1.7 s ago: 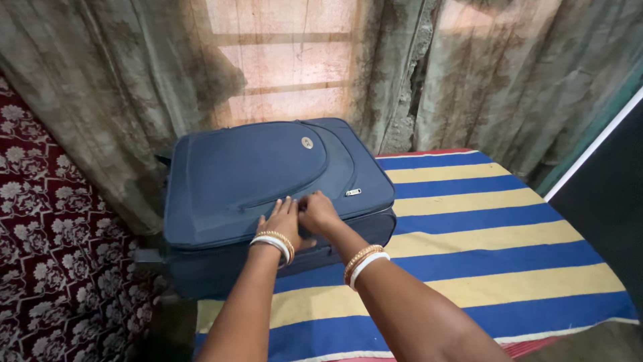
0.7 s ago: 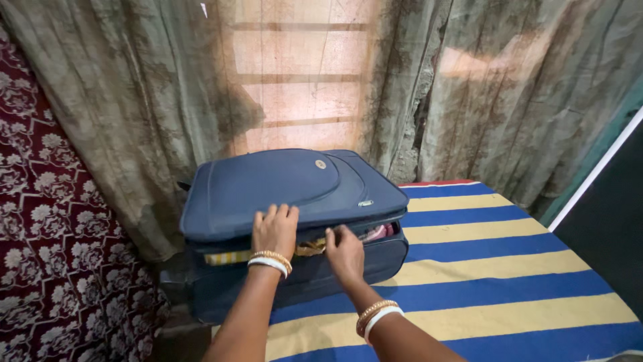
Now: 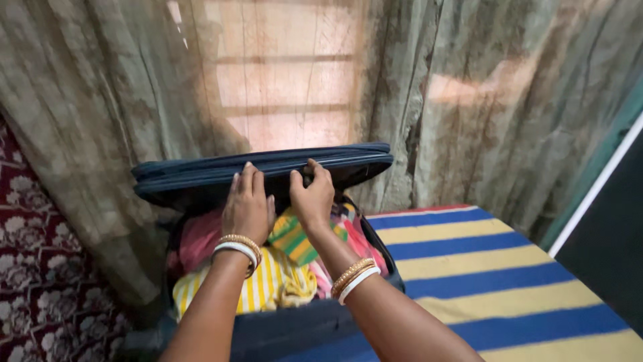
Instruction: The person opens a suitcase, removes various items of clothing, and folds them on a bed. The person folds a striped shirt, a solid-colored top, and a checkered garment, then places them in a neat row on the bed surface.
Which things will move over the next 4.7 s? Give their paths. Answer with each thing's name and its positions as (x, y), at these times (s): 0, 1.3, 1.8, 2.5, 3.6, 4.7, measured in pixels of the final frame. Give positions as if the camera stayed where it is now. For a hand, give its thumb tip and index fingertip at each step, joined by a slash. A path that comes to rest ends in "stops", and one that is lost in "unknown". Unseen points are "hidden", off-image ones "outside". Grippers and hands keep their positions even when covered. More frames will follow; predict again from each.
blue suitcase lid: (266, 175) (249, 138) (256, 143) stops
green and yellow striped garment: (299, 237) (299, 237) (299, 237) (294, 239) (338, 213) (411, 218)
left hand: (272, 196)/(260, 170) (246, 155)/(241, 125) (267, 197)/(258, 169) (280, 243)/(253, 236) (327, 199)/(327, 196) (393, 167)/(399, 167)
right hand: (297, 170)/(311, 160) (259, 141)/(269, 125) (286, 174)/(292, 162) (301, 250)/(317, 224) (349, 201)/(344, 203) (412, 188)/(402, 183)

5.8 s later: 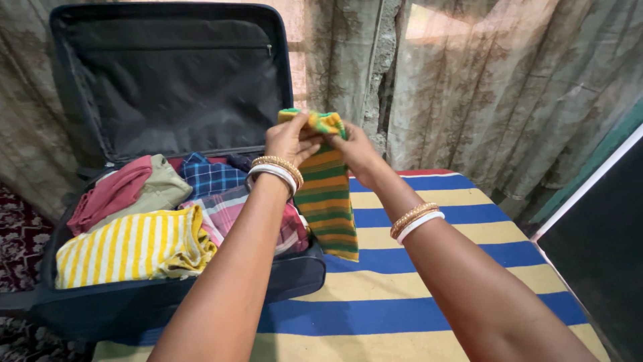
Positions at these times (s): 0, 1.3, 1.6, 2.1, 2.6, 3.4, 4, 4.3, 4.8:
green and yellow striped garment: (323, 186) (347, 192) (350, 184) (360, 195) (363, 189) (330, 175) (334, 151) (325, 155) (334, 163)
left hand: (305, 114)/(310, 121) (337, 161)/(328, 144) (340, 176)/(328, 150) (351, 172)/(346, 158) (362, 182)/(355, 159) (306, 161)/(320, 163) (310, 150)/(331, 150) (306, 148)/(325, 156) (313, 143)/(329, 145)
right hand: (325, 133)/(318, 125) (364, 167)/(361, 138) (365, 163)/(365, 156) (350, 158)/(351, 155) (358, 158)/(358, 165) (339, 164)/(338, 157) (314, 146)/(321, 130) (313, 146)/(313, 143) (356, 151)/(356, 158)

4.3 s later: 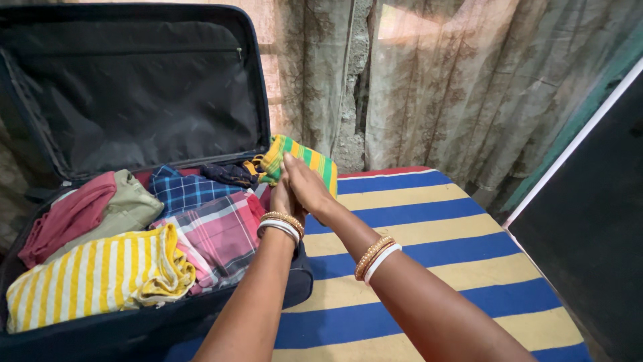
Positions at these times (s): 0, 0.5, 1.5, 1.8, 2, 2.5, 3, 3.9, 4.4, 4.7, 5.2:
green and yellow striped garment: (303, 166) (313, 173) (328, 201) (327, 202) (331, 199) (329, 195) (332, 197) (324, 206) stops
left hand: (283, 160)/(303, 165) (290, 154)/(306, 155) (315, 201)/(312, 202) (317, 210)/(305, 197) (328, 213)/(314, 199) (335, 204)/(325, 195) (337, 213)/(317, 201) (320, 183)/(306, 166) (258, 160)/(261, 164) (222, 167)/(228, 173) (160, 190)/(172, 197)
right hand: (289, 159)/(289, 154) (335, 160)/(335, 166) (341, 192)/(340, 192) (337, 196)/(337, 196) (340, 198)/(345, 192) (335, 205)/(336, 190) (342, 209)/(347, 194) (328, 182)/(338, 168) (283, 172)/(288, 168) (250, 178)/(255, 177) (174, 208)/(186, 206)

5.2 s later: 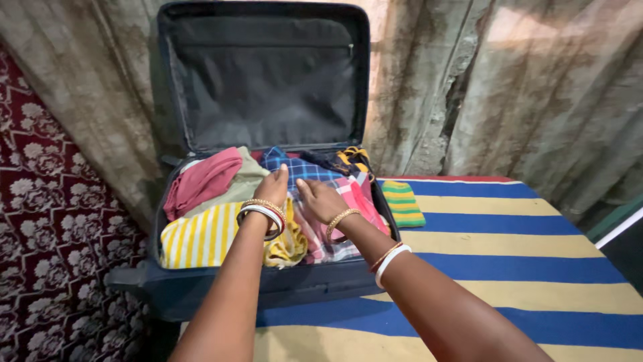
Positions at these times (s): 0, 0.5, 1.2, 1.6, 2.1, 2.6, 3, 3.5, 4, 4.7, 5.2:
yellow and white striped shirt: (227, 236) (248, 232) (240, 238) (243, 233) (260, 211) (268, 191) (290, 188) (311, 190) (345, 183) (431, 197) (472, 211)
left hand: (284, 166)/(286, 174) (245, 203)/(237, 197) (246, 241)/(237, 220) (243, 231)/(244, 208) (264, 199)/(232, 172) (226, 182)/(254, 175) (271, 171)/(271, 163) (323, 191)/(326, 174) (351, 174)/(321, 165) (432, 187)/(423, 185) (479, 198)/(470, 186)
right hand: (299, 183)/(301, 183) (249, 198)/(256, 196) (254, 244)/(256, 202) (250, 237)/(258, 219) (270, 198)/(279, 188) (275, 170)/(279, 167) (314, 170)/(320, 170) (311, 166)/(327, 155) (375, 155)/(369, 156) (489, 156)/(468, 162) (526, 166)/(495, 168)

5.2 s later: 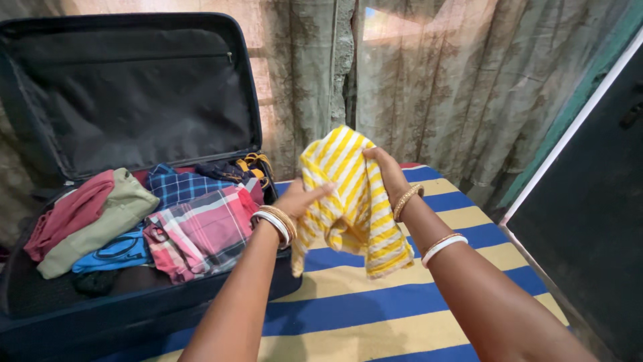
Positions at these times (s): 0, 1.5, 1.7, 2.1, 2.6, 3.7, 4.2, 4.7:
yellow and white striped shirt: (349, 199) (349, 205) (343, 205) (342, 214) (343, 208) (342, 208) (344, 202) (353, 216)
left hand: (333, 186)/(333, 177) (325, 185)/(313, 176) (317, 179)/(301, 172) (331, 179)/(313, 175) (319, 171)/(299, 165) (328, 159)/(328, 163) (342, 151)/(327, 155) (351, 173)/(345, 159)
right hand: (365, 151)/(346, 157) (366, 153)/(361, 156) (369, 156)/(366, 160) (374, 158)/(368, 156) (361, 171)/(366, 154) (347, 168)/(334, 154) (361, 160)/(351, 142) (377, 156)/(366, 147)

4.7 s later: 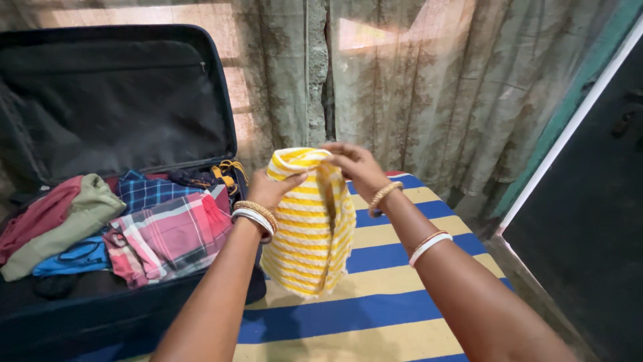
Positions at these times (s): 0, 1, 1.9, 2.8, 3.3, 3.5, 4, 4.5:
yellow and white striped shirt: (308, 219) (301, 200) (284, 190) (278, 174) (302, 183) (302, 182) (303, 190) (282, 169)
left hand: (305, 177)/(302, 164) (296, 151)/(285, 151) (277, 143)/(262, 142) (260, 141)/(248, 145) (270, 128)/(294, 133) (297, 135)/(303, 139) (299, 170)/(296, 165) (272, 155)/(273, 142)
right hand: (332, 160)/(324, 152) (332, 164)/(335, 156) (333, 148)/(335, 145) (311, 158)/(317, 146) (297, 163)/(298, 153) (312, 149)/(311, 145) (311, 143)/(305, 142) (288, 154)/(283, 150)

